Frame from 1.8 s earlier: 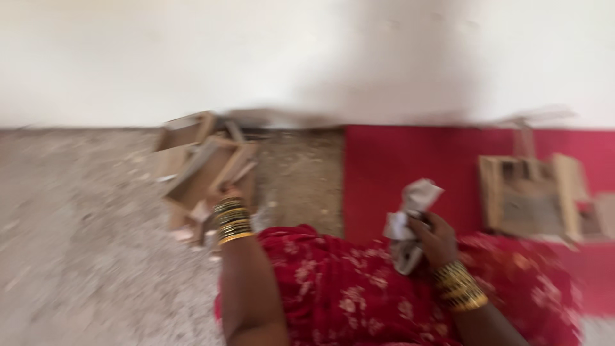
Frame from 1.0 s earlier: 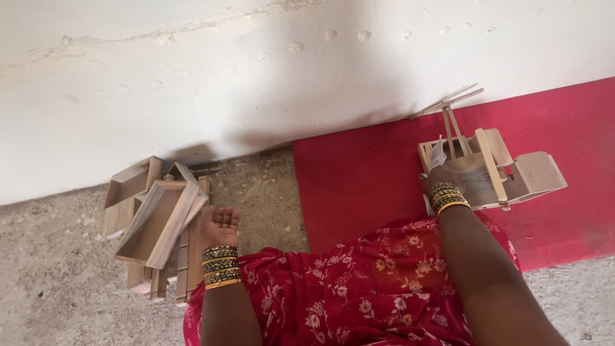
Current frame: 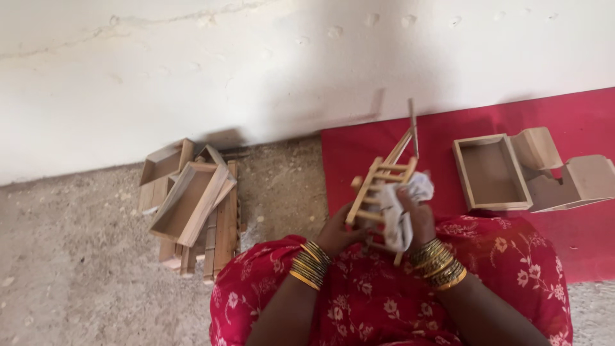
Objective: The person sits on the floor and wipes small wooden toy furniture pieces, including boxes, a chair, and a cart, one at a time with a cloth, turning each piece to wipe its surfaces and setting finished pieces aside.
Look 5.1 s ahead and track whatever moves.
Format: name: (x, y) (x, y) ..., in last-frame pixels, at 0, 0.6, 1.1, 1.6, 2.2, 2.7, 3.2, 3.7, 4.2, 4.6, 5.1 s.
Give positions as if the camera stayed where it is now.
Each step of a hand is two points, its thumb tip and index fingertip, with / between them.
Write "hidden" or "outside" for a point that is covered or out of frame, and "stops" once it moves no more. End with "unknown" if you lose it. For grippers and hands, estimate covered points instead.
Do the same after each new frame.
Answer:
grey-white wiping cloth: (402, 205) (352, 199) (354, 225) (370, 246) (370, 250) (396, 203) (401, 191) (434, 160) (467, 177) (405, 205) (414, 171)
wooden toy cart with railed sides: (383, 200) (380, 203) (371, 206) (368, 208) (368, 204) (349, 207) (343, 213) (342, 223) (352, 208) (388, 226) (384, 224)
left hand: (369, 232)/(363, 205) (357, 220)/(355, 216) (345, 207)/(348, 201) (339, 215)/(339, 208) (340, 212)/(342, 210) (316, 205)/(320, 206) (303, 197)/(310, 193) (303, 204)/(308, 199) (334, 207)/(326, 200) (371, 238)/(364, 212) (375, 242)/(366, 233)
right hand: (397, 199)/(389, 195) (362, 203)/(357, 201) (377, 194)/(368, 181) (379, 237)/(375, 243) (376, 236)/(371, 242) (404, 204)/(402, 193) (409, 191)/(409, 181) (439, 174)/(447, 158) (479, 177)/(481, 171) (424, 197)/(417, 206) (432, 179)/(432, 172)

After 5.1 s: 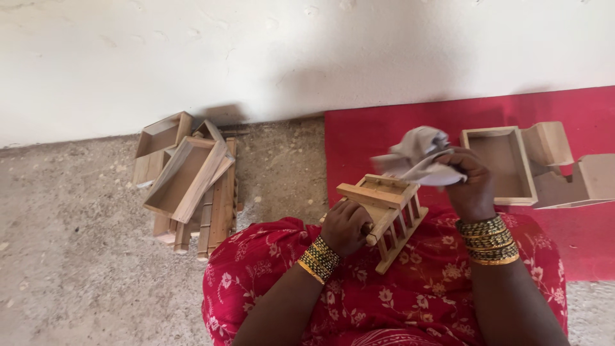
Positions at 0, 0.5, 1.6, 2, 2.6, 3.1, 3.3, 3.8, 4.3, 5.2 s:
grey-white wiping cloth: (419, 158) (379, 201) (443, 167) (436, 167) (430, 172) (444, 173) (479, 161) (474, 162) (443, 156) (376, 172)
wooden toy cart with railed sides: (384, 210) (378, 223) (373, 198) (232, 164) (167, 179) (161, 186) stops
shallow wooden box with brown base: (499, 166) (499, 166) (499, 166) (499, 166) (499, 166) (499, 166) (499, 166) (500, 167) (398, 152) (367, 200)
left hand: (373, 227)/(365, 218) (381, 232)/(374, 229) (365, 201)/(357, 184) (204, 178)/(218, 179) (153, 206)/(167, 198) (205, 185)/(213, 185) (251, 175)/(251, 171) (309, 177)/(308, 173) (344, 180)/(354, 185) (338, 187)/(357, 189)
right hand: (437, 167)/(438, 160) (394, 204)/(386, 198) (439, 172)/(448, 178) (456, 166)/(456, 158) (446, 166)/(448, 164) (462, 160)/(464, 158) (481, 166)/(485, 152) (457, 176)/(474, 168) (432, 158)/(420, 147) (370, 175)/(372, 161)

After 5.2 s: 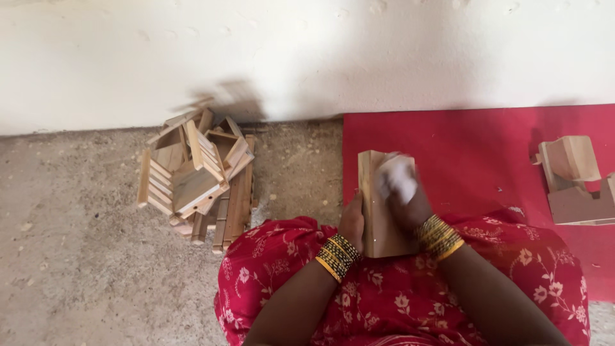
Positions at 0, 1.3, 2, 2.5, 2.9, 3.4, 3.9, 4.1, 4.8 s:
grey-white wiping cloth: (397, 178) (440, 178) (423, 201) (373, 207) (394, 207) (376, 211) (373, 229) (382, 223) (414, 202)
shallow wooden box with brown base: (387, 205) (405, 201) (373, 209) (380, 221) (382, 224) (383, 225) (379, 223) (375, 209) (294, 172)
left hand: (357, 191)/(376, 193) (390, 212)/(388, 213) (331, 183)/(314, 173) (355, 185)/(344, 164) (356, 189)/(348, 169) (358, 190)/(350, 169) (361, 192)/(338, 170) (370, 209)/(337, 191) (283, 180)/(272, 166)
right hand: (391, 180)/(394, 167) (439, 175)/(428, 175) (414, 202)/(398, 182) (388, 225)/(385, 216) (381, 229)/(374, 211) (381, 222)/(374, 197) (378, 242)/(378, 220) (383, 228)/(387, 209) (414, 197)/(423, 187)

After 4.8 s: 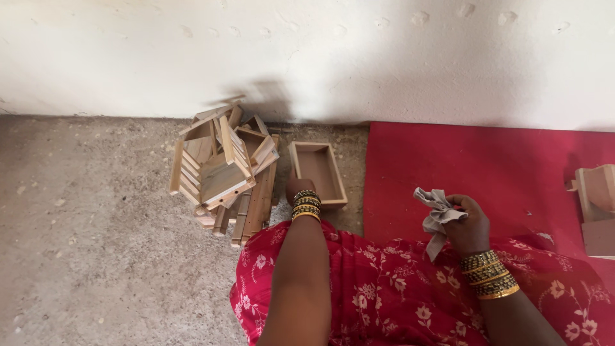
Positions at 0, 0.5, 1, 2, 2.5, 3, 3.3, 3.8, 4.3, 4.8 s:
grey-white wiping cloth: (437, 216) (446, 212) outside (560, 193) (433, 210) (413, 257) (435, 204) (432, 210) (436, 242) (468, 210)
wooden toy truck cab: (598, 211) (598, 211) outside (587, 209) (430, 198) (413, 209) (411, 210) (415, 212) (422, 212) (426, 205)
left hand: (305, 181)/(295, 166) (287, 175)/(288, 180) (307, 178)/(300, 170) (382, 201)/(380, 193) (406, 201)/(410, 193) (392, 194)/(411, 198) (395, 191)/(408, 195) (391, 194)/(407, 204) (401, 200)/(401, 194) (403, 235)/(424, 203)
right hand: (438, 211)/(448, 202) (444, 216)/(460, 199) outside (571, 169)/(547, 163) (439, 195)/(415, 195) (414, 247)/(402, 253) (436, 206)/(433, 199) (439, 218)/(439, 208) (443, 248)/(438, 251) (476, 217)/(469, 207)

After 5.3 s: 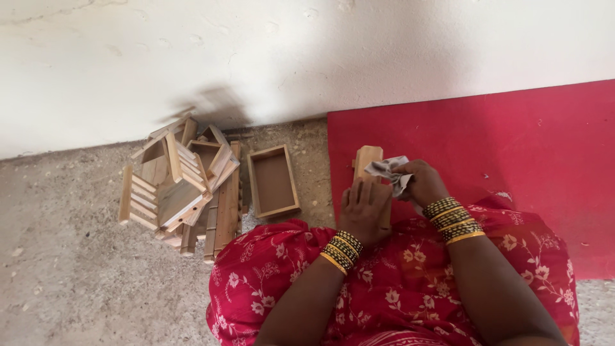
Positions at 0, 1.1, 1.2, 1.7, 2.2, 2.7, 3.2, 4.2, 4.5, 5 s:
grey-white wiping cloth: (390, 174) (389, 175) (398, 158) (413, 148) (390, 175) (367, 180) (382, 173) (365, 206) stops
wooden toy truck cab: (371, 187) (380, 196) (382, 194) (384, 190) (367, 187) (346, 178) (343, 178) (225, 203) (215, 201) (261, 174)
left hand: (389, 227)/(390, 185) (414, 235)/(426, 217) (414, 238)/(427, 220) (412, 231)/(421, 215) (371, 222)/(382, 184) (366, 204)/(336, 166) (352, 189)/(315, 164) (226, 231)/(168, 199) (244, 221)/(180, 188) (295, 192)/(277, 152)
right hand: (397, 184)/(394, 173) (383, 190)/(393, 184) (382, 170)/(396, 168) (413, 136)/(409, 144) (380, 186)/(384, 181) (366, 198)/(366, 178) (381, 188)/(380, 174) (365, 206)/(370, 207) (367, 210)/(367, 205) (365, 213)/(363, 208)

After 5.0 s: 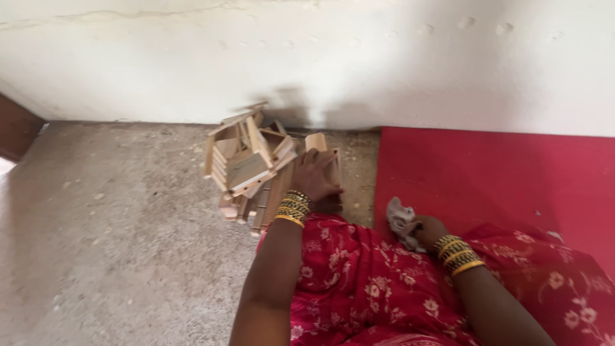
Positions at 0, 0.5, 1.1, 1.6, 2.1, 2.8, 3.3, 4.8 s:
grey-white wiping cloth: (404, 223) (400, 223) (481, 196) (473, 196) (474, 201) (482, 206) (472, 207) (452, 219)
left hand: (344, 193)/(335, 154) (338, 196)/(331, 160) (408, 259)/(394, 258) (455, 287)/(457, 286) (410, 250)/(405, 244) (437, 253)/(414, 252) (431, 250)/(419, 251) (318, 176)/(326, 181)
right hand: (405, 229)/(404, 224) (404, 228)/(402, 226) (500, 183)/(496, 178) (497, 180)/(493, 176) (493, 183)/(489, 178) (503, 186)/(492, 181) (490, 192)/(481, 196) (452, 211)/(448, 219)

